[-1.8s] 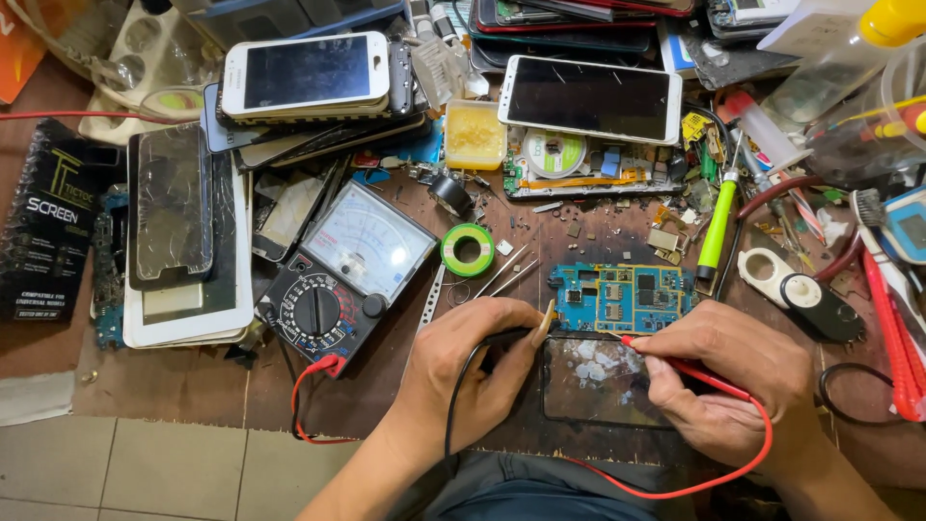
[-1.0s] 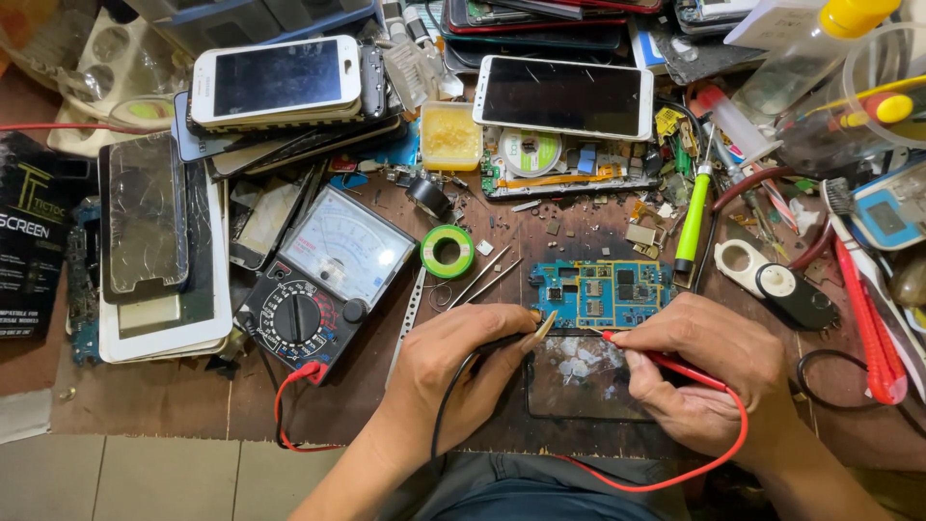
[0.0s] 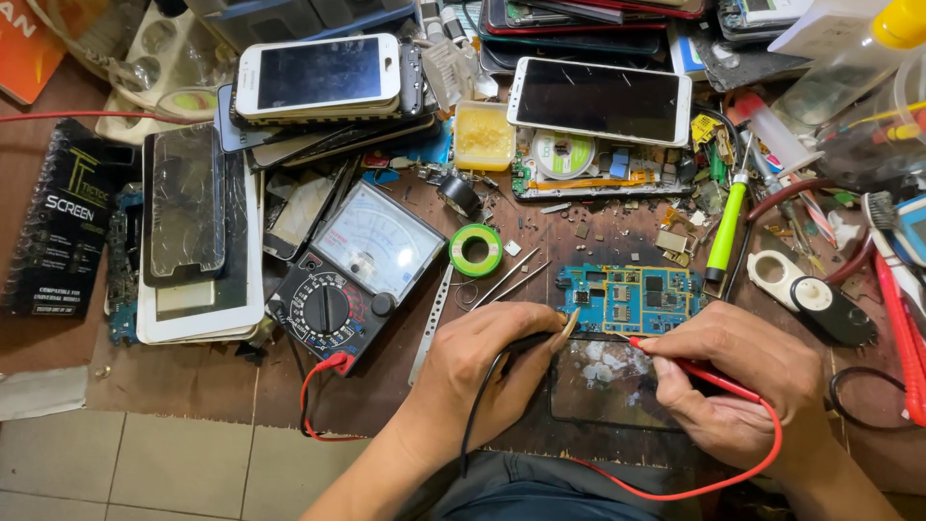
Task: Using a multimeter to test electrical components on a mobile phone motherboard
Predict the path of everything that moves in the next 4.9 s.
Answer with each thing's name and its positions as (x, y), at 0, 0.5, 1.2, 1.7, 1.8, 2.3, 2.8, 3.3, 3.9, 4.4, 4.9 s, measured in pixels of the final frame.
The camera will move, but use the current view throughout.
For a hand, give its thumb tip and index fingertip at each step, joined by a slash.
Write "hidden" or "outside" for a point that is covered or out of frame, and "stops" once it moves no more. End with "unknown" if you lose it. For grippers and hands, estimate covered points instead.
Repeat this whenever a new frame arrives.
red multimeter probe: (697, 370) (696, 371) (697, 370) (698, 371) (697, 371) (708, 362) (735, 345) (751, 370) (744, 360) stops
left hand: (562, 337)/(557, 328) (558, 337)/(556, 331) (546, 330)/(544, 328) stops
right hand: (656, 351)/(646, 349) (662, 346)/(646, 348) (660, 348)/(646, 350) (660, 349)/(645, 349) (660, 349)/(645, 349) (667, 341)/(652, 341) (680, 337)/(682, 319) (701, 338)/(703, 343) (696, 337)/(694, 335) stops

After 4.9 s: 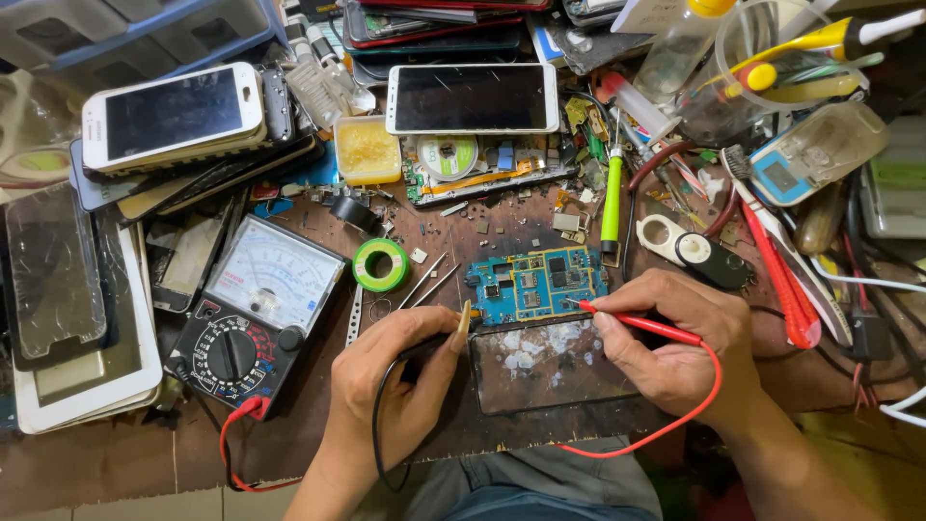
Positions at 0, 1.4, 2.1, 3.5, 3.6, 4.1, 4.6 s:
red multimeter probe: (641, 323) (659, 327) (649, 318) stops
black multimeter probe: (433, 343) (434, 354) (436, 349) (464, 353) (460, 338) stops
left hand: (456, 335)/(456, 331) (462, 340)/(458, 335) (462, 337)/(459, 331) (484, 341)/(483, 329) (486, 331)/(484, 322) stops
right hand: (599, 315)/(598, 311) (614, 306)/(614, 306) (609, 302)/(609, 296) stops

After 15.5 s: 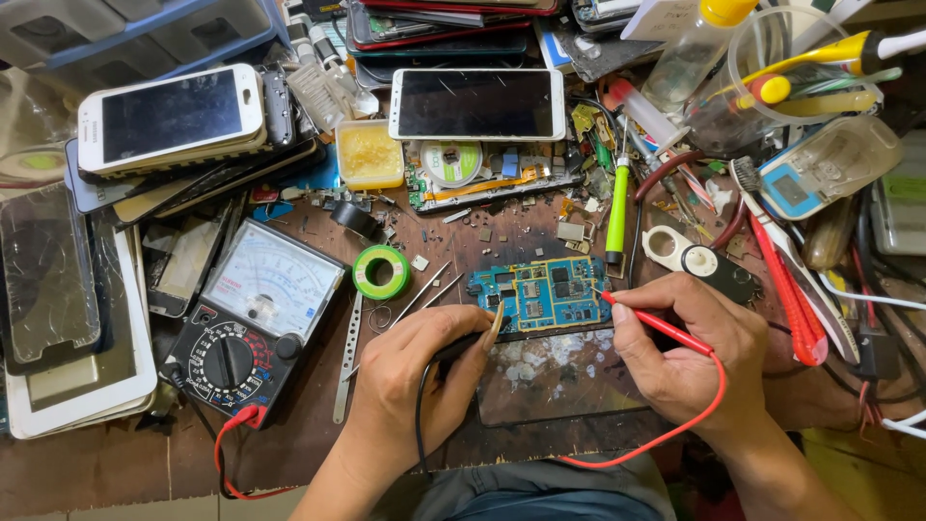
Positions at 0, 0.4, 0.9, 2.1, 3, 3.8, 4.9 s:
right hand: (624, 305)/(617, 303) (623, 305)/(619, 303) (623, 307)/(619, 306) (611, 314)/(607, 308) (607, 315)/(605, 312) (620, 308)/(615, 303) (616, 316)/(610, 310)

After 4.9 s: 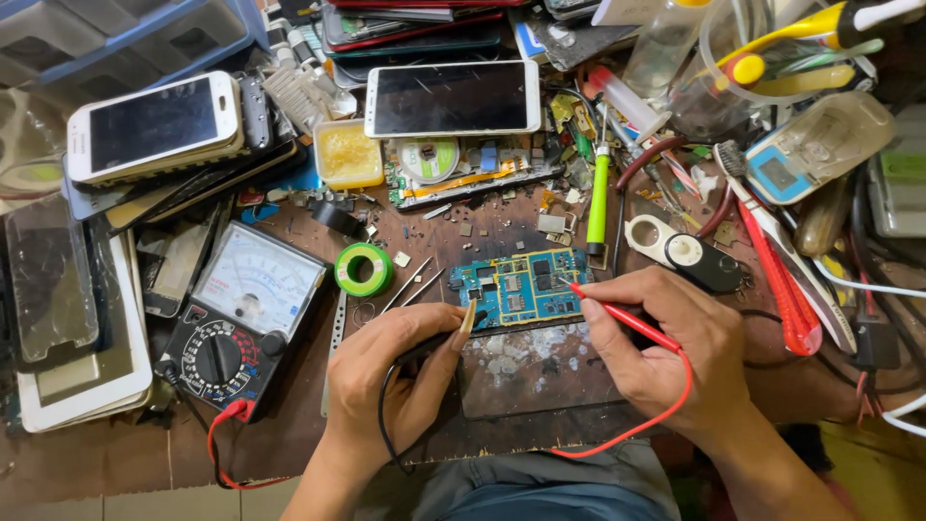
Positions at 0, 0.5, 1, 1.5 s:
red multimeter probe: (628, 318) (626, 347) hidden hidden
black multimeter probe: (430, 346) (403, 379) hidden hidden
left hand: (460, 333)/(458, 325) (406, 396)/(397, 380) outside (341, 371)/(327, 339)
right hand: (590, 302)/(585, 297) (612, 336)/(604, 319) (662, 503)/(621, 473) (617, 442)/(602, 397)

